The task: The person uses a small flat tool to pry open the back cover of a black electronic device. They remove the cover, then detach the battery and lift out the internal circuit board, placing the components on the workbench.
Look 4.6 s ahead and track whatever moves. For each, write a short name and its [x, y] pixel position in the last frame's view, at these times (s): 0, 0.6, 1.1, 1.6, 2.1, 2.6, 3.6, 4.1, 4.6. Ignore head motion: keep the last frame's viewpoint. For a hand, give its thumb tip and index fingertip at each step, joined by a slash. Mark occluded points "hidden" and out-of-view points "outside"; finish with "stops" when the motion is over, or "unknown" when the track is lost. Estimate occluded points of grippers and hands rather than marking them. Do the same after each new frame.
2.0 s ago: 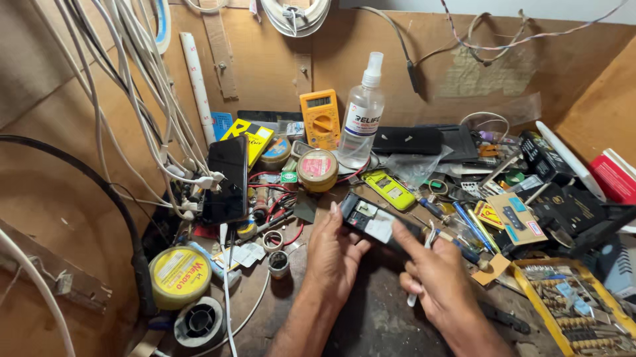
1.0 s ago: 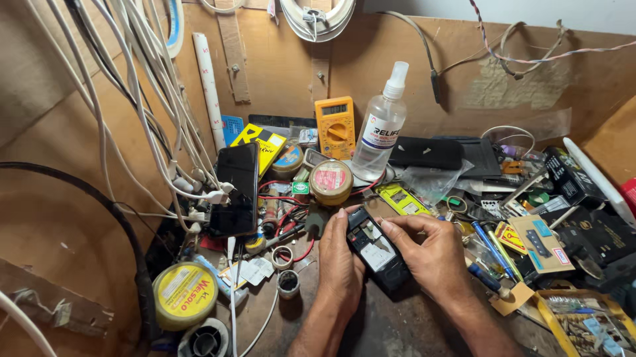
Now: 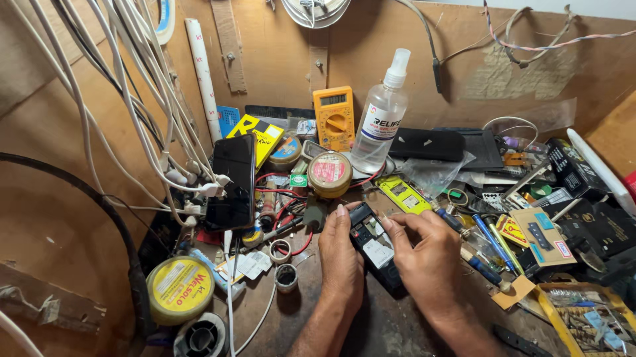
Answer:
small flat metal pry tool: hidden [383, 217] [383, 216] [385, 220] hidden hidden hidden hidden [397, 235]
right hand: [386, 222]/[391, 218] [391, 220]/[389, 229] [392, 215]/[388, 223] [395, 220]/[390, 226] [393, 224]/[397, 223] [401, 215]/[397, 223] [406, 243]/[405, 243] [404, 240]/[410, 238] [407, 236]/[410, 248]

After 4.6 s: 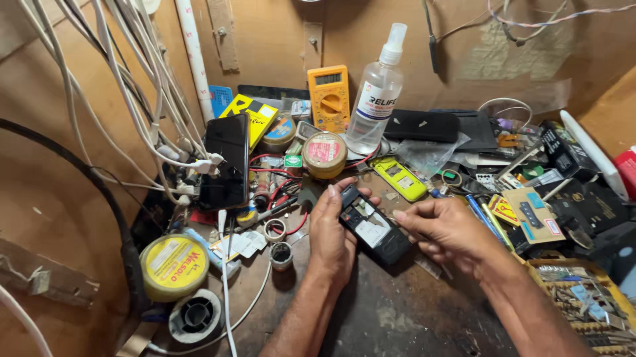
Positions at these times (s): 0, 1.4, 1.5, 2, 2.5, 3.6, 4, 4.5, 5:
black phone back cover frame: [375, 226] [373, 221] [374, 218] [377, 211] [427, 202] [419, 201] [419, 198] [410, 195] [410, 195]
small flat metal pry tool: [392, 216] hidden hidden hidden [425, 248] stops
left hand: [330, 188]/[353, 180] [328, 185]/[348, 177] [329, 188]/[347, 179] [328, 189]/[350, 171] [320, 186]/[351, 180] [362, 213]/[352, 181] stops
right hand: [401, 217]/[404, 229] [378, 255]/[398, 220] [378, 251]/[401, 221] [385, 243]/[408, 220] [429, 229]/[456, 208] [423, 227]/[443, 199] [423, 221]/[446, 199] [432, 215]/[443, 205] [432, 218]/[441, 211]

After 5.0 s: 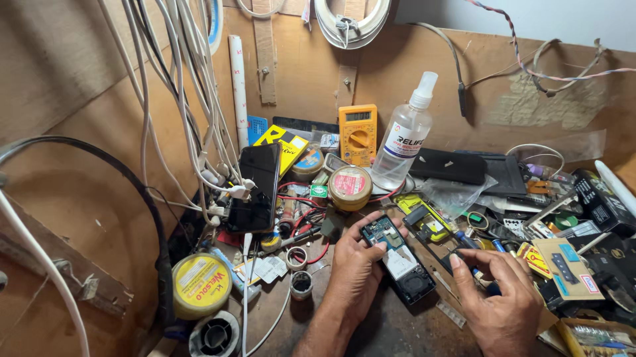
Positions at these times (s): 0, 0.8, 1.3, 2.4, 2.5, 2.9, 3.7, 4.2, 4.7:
black phone front housing: [397, 259] [397, 253] [395, 249] [399, 235] [398, 235] [397, 233] [396, 233] [393, 236] [389, 236]
phone circuit board with screen: [397, 259] [397, 253] [395, 249] [399, 234] [398, 234] [397, 232] [396, 232] [393, 234] [389, 234]
left hand: [386, 246]/[379, 213] [384, 243]/[374, 206] [379, 236]/[368, 202] [380, 232]/[396, 209] [381, 233]/[394, 209] [384, 234]/[395, 211] [382, 233]/[394, 209] [385, 236]/[397, 220] [380, 238]/[391, 223]
right hand: [456, 261]/[466, 254] [451, 261]/[462, 253] [429, 270]/[426, 256] [449, 242]/[447, 233] [446, 252]/[445, 244] [476, 251]/[474, 242] [465, 263]/[461, 254] [529, 248]/[531, 242] [495, 269]/[498, 263]

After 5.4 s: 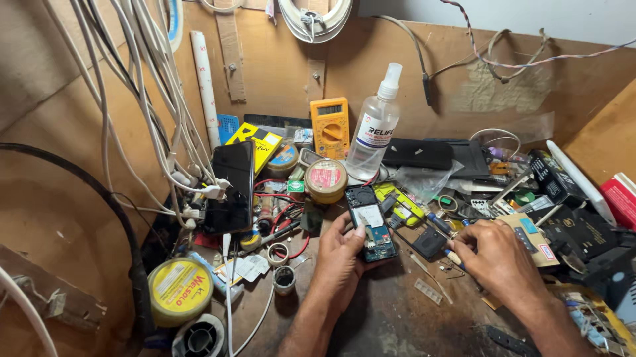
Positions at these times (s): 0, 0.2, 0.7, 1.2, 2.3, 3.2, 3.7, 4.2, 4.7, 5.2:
metal tweezers: hidden [452, 232] [470, 224] [478, 224] [418, 248] [404, 241] [401, 239] [410, 234] [409, 238] [398, 259]
left hand: [362, 226]/[365, 210] [367, 229]/[364, 209] [383, 247]/[367, 211] [371, 233]/[366, 210] [356, 221]/[359, 204] [359, 223]/[362, 204] [359, 221]/[364, 203] [358, 215]/[370, 201] [356, 214]/[369, 197] [360, 217]/[366, 201]
right hand: [449, 242]/[462, 243] [456, 241]/[467, 242] [476, 226]/[478, 223] [487, 222]/[473, 215] [408, 245]/[420, 249] [409, 248]/[414, 239] [411, 246]/[412, 242] [412, 237]/[409, 253] [416, 234]/[407, 252] [396, 265]/[400, 268]

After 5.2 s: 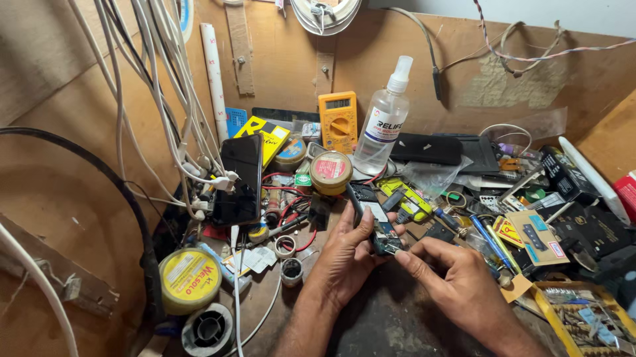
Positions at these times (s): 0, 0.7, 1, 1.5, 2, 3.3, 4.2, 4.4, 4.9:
black phone front housing: [370, 220] [372, 223] [369, 226] [367, 225] [369, 226] [367, 219] [360, 213] [366, 221] [355, 224]
phone circuit board with screen: [377, 217] [382, 214] [374, 219] [375, 220] [377, 220] [400, 215] [387, 231] [402, 224] [431, 223]
metal tweezers: [405, 254] [432, 253] [423, 260] [469, 221] hidden hidden hidden hidden hidden
left hand: [367, 212]/[373, 196] [374, 213]/[374, 193] [374, 215]/[375, 198] [375, 215]/[375, 198] [379, 218]/[380, 200] [364, 213]/[360, 192] [369, 216]/[361, 194] [359, 219]/[353, 195] [346, 233]/[332, 206]
right hand: [403, 259]/[407, 263] [411, 251]/[424, 248] [413, 268]/[426, 257] [463, 222]/[480, 213] [389, 231]/[397, 228] [415, 225]/[412, 228] [391, 222]/[394, 228] [412, 215]/[410, 219] [444, 216]/[441, 219]

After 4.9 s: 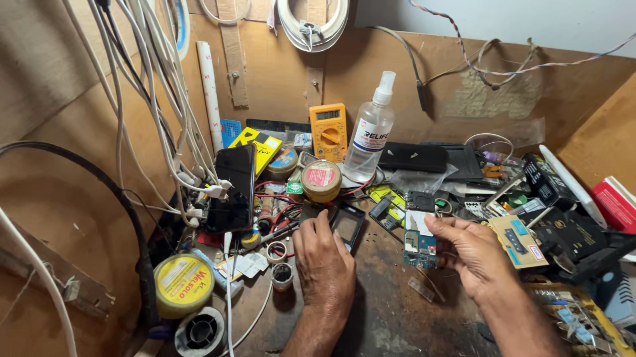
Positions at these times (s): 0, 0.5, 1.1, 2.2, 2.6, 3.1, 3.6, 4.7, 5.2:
black phone front housing: [345, 230] [349, 230] [327, 246] hidden hidden hidden hidden hidden hidden
phone circuit board with screen: [419, 229] [434, 230] [406, 229] [385, 221] stops
left hand: [337, 239]/[323, 212] [361, 249]/[337, 225] [405, 203]/[397, 196] [364, 199]/[380, 187] [361, 200]/[378, 188] [361, 202]/[380, 191] [360, 201]/[381, 192] [357, 198]/[377, 186] [361, 196]/[375, 185]
right hand: [432, 221]/[429, 225] [446, 221]/[446, 226] [413, 218]/[418, 220] [426, 234]/[423, 235] [413, 246]/[410, 242] [412, 247]/[409, 244] [413, 247]/[409, 244] [405, 249]/[403, 243] [397, 254]/[398, 243]

